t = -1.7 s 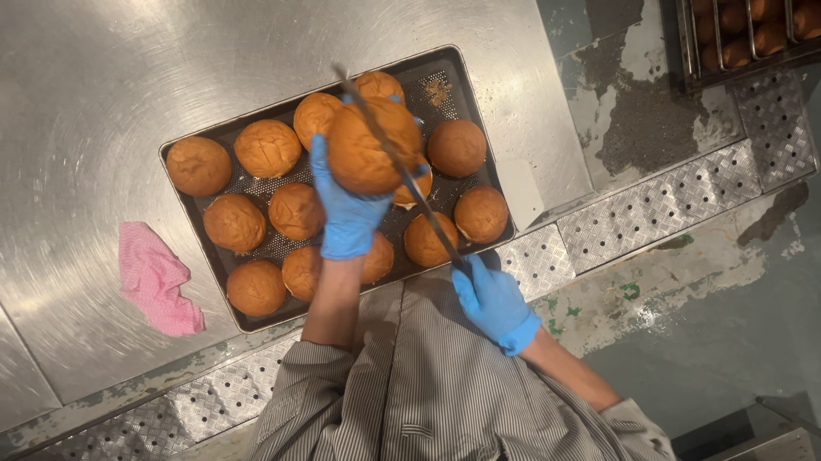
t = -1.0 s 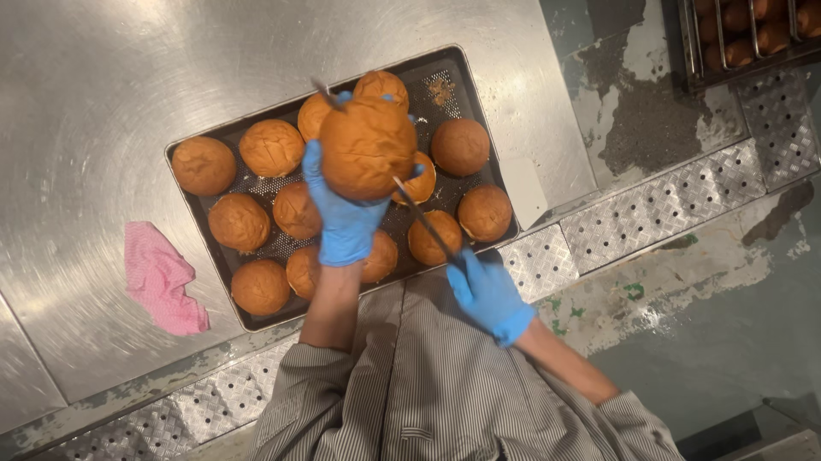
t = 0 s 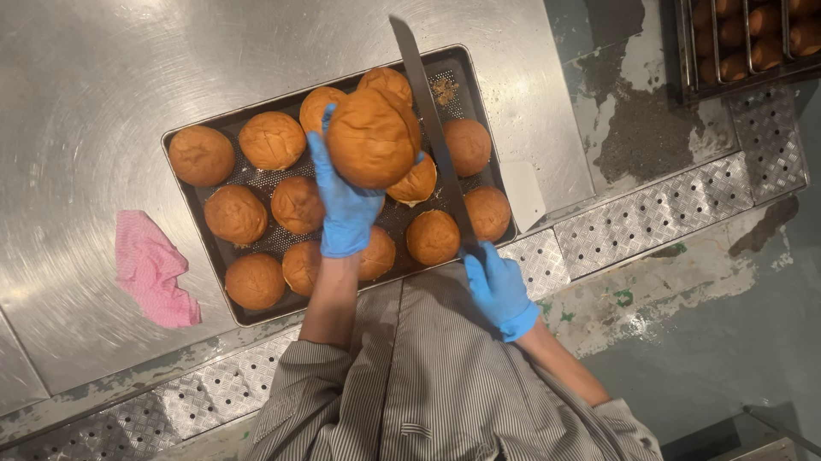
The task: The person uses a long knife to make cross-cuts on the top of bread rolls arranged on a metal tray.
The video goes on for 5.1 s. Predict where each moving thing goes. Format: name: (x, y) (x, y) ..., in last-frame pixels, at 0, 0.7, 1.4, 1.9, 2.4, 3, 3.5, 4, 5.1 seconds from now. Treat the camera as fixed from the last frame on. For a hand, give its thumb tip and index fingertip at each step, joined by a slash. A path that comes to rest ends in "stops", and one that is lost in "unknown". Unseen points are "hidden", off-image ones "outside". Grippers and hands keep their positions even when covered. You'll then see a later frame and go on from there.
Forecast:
long serrated knife: (436, 141) (409, 162) (411, 149) (413, 178) (451, 169) (541, 198) (532, 189) (516, 182) (498, 90)
round bread roll: (372, 138) (377, 141) (397, 144) (392, 140) (406, 72) (452, 86) stops
round bread roll: (385, 87) (385, 87) (385, 87) (385, 87) (385, 87) (385, 87) (415, 118) (383, 91) (420, 177)
round bread roll: (322, 113) (322, 113) (322, 113) (322, 113) (322, 113) (322, 113) (322, 113) (348, 134) (311, 209)
left hand: (307, 140)/(337, 109) (317, 139)/(351, 93) (345, 141)/(379, 108) (339, 134)/(373, 97) (363, 57)/(400, 45) (443, 73)/(428, 48) (423, 114)/(399, 92) (382, 112)/(370, 77) (262, 235)/(295, 188)
right hand: (468, 259)/(468, 249) (455, 276)/(459, 265) (456, 269)/(464, 249) (448, 261)/(456, 248) (494, 270)/(502, 265) (542, 283)/(546, 281) (534, 280)/(539, 275) (521, 268)/(525, 266) (464, 175)/(458, 157)

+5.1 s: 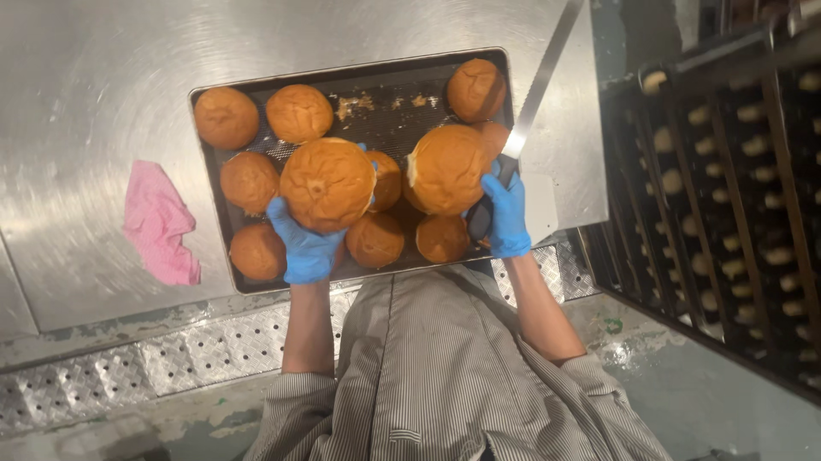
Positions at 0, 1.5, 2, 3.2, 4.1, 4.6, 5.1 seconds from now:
long serrated knife: (534, 100) (408, 168) (398, 152) (358, 130) (427, 151) (399, 181) (370, 162)
round bread roll: (448, 169) (441, 126) stops
round bread roll: (327, 184) (397, 179) (401, 185) (389, 176) (385, 181) (376, 177) (366, 175)
left hand: (276, 200)/(316, 161) (343, 169)/(393, 135) (345, 172)/(392, 139) (348, 169)/(384, 131) (320, 168)/(366, 139) (313, 164)/(371, 128) (301, 159)/(352, 126)
right hand: (485, 177)/(480, 159) (453, 285)/(458, 271) (446, 271)/(448, 261) (426, 249)/(436, 230) (452, 280)/(449, 261) (455, 299)/(457, 277) (430, 267)/(436, 248)

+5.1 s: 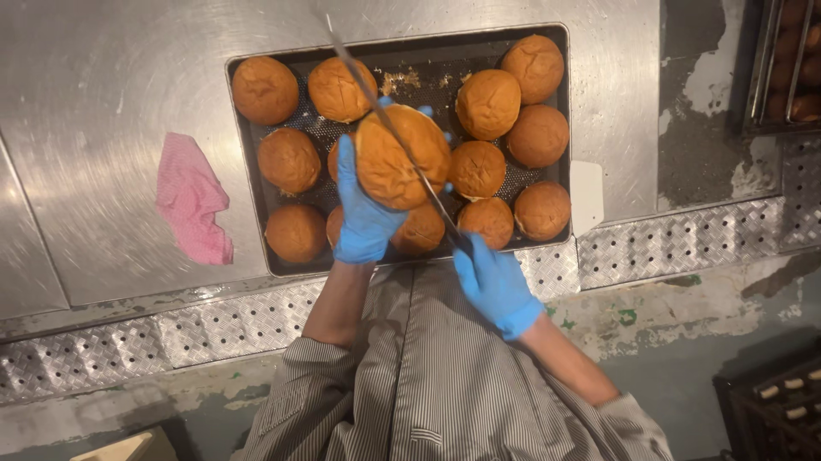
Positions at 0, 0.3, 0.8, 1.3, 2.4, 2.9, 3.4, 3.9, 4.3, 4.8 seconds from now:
long serrated knife: (402, 143) (409, 157) (420, 203) (468, 142) (420, 113) (393, 91) (381, 103) (478, 189) (542, 157) (573, 115)
round bread roll: (400, 156) (421, 164) (371, 133) (398, 140) (423, 172) (430, 174) (392, 142) (382, 60) (402, 67) (402, 67)
left hand: (337, 136)/(390, 104) (363, 150)/(407, 116) (295, 124)/(349, 87) (323, 136)/(368, 100) (357, 142)/(388, 97) (355, 138)/(397, 99) (330, 126)/(370, 87) (333, 58)/(362, 47) (456, 82)/(447, 54) (485, 108)/(464, 82)
right hand: (459, 254)/(464, 235) (469, 265)/(474, 243) (479, 275)/(487, 265) (498, 267)/(500, 255) (475, 252)/(487, 226) (458, 237)/(463, 218) (453, 233)/(458, 216) (526, 275)/(534, 267) (550, 261)/(546, 260) (559, 236)/(550, 234)

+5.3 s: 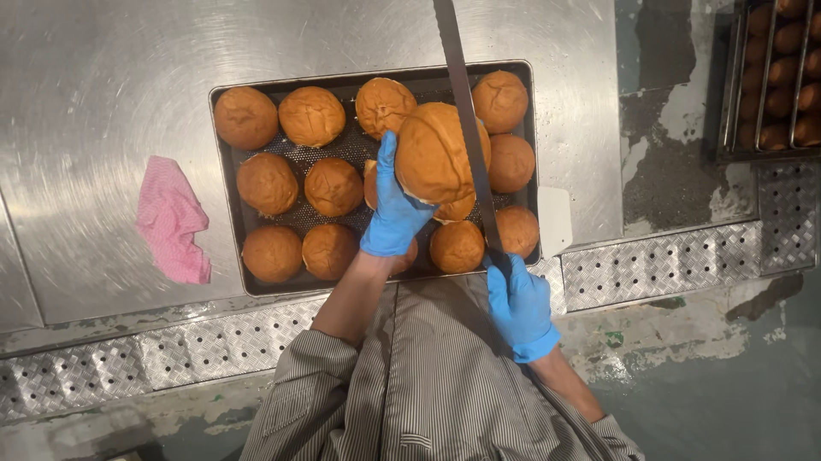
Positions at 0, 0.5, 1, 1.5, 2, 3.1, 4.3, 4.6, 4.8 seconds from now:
long serrated knife: (468, 128) (442, 130) (423, 186) (413, 194) (411, 213) (404, 139) (365, 164) (430, 220) (433, 164)
round bread roll: (440, 152) (419, 161) (376, 150) (365, 166) (360, 175) (375, 166) (348, 165) (246, 145) (308, 144)
left hand: (387, 138)/(435, 123) (372, 145)/(424, 105) (323, 146)/(374, 113) (318, 160)/(362, 119) (317, 165)/(363, 125) (321, 157)/(355, 124) (296, 157)/(330, 119) (190, 172)/(227, 127) (237, 165)/(269, 116)
right hand: (491, 270)/(495, 254) (482, 274)/(488, 258) (478, 298)/(481, 282) (462, 288)/(466, 280) (449, 282)/(457, 264) (446, 273)/(443, 261) (432, 256)/(438, 241) (490, 295)/(494, 283) (479, 278)/(480, 269)

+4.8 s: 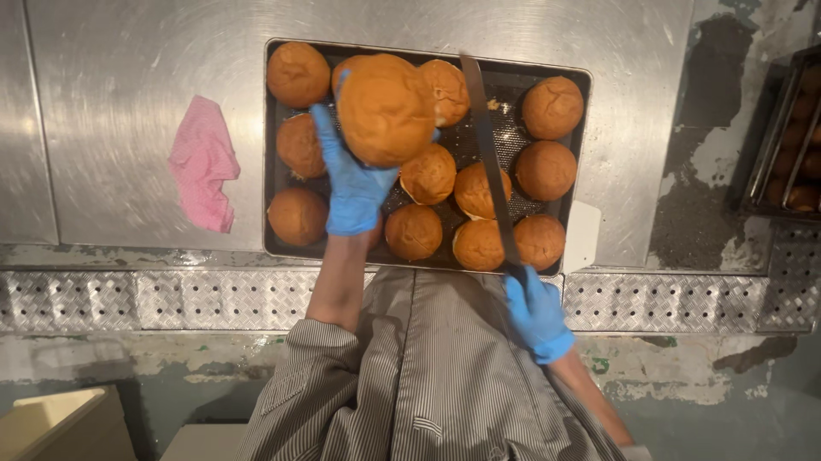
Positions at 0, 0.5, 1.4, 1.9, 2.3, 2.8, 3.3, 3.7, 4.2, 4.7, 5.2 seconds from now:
long serrated knife: (489, 160) (446, 117) (439, 125) (437, 133) (489, 192) (632, 246) (648, 245) (631, 211) (506, 131) (473, 142) (435, 133)
round bread roll: (385, 110) (429, 126) (448, 143) (466, 133) (474, 76) (497, 102) stops
round bread roll: (298, 74) (298, 74) (298, 74) (298, 74) (298, 74) (298, 74) (303, 87) (290, 74) (448, 140) (446, 141) (428, 147)
left hand: (311, 115)/(349, 73) (362, 117)/(403, 77) (388, 121)/(432, 93) (402, 114)/(442, 87) (428, 50)/(461, 48) (495, 107)/(472, 63) (309, 65)/(279, 59) (253, 70)/(262, 56) (390, 128)/(453, 110) (391, 126)/(451, 106) (367, 134)/(421, 109)
right hand: (508, 283)/(510, 274) (476, 263)/(480, 254) (475, 262)/(485, 249) (470, 250)/(478, 242) (514, 291)/(520, 287) (590, 324)/(589, 322) (601, 324)/(598, 325) (587, 303)/(587, 300) (498, 261)/(497, 249) (496, 285)/(496, 271) (470, 265)/(483, 249)

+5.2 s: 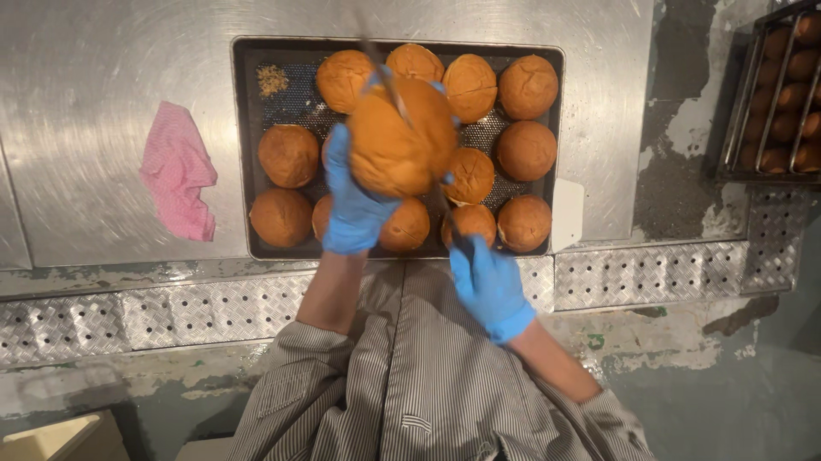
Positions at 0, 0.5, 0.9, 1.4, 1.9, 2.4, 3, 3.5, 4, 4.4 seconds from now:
long serrated knife: (408, 125) (399, 125) (469, 184) (432, 123) (425, 107) (388, 105) (461, 194) (433, 127) (424, 159) (397, 149)
round bread roll: (402, 137) (401, 135) (328, 103) (417, 142) (437, 156) (424, 155) (343, 106) (414, 124) (396, 119) (372, 108)
left hand: (340, 130)/(392, 103) (345, 122)/(392, 89) (251, 129)/(304, 81) (357, 128)/(407, 101) (382, 142)/(422, 102) (370, 137)/(408, 115) (265, 114)/(318, 63) (345, 119)/(389, 82) (341, 115)/(364, 73) (310, 105)/(345, 61)
right hand: (455, 254)/(466, 237) (451, 249)/(464, 230) (497, 286)/(498, 278) (461, 259)/(463, 243) (464, 255)/(459, 234) (447, 248)/(444, 227) (494, 283)/(499, 271) (459, 263)/(459, 249) (461, 278)/(467, 266) (450, 265)/(461, 248)

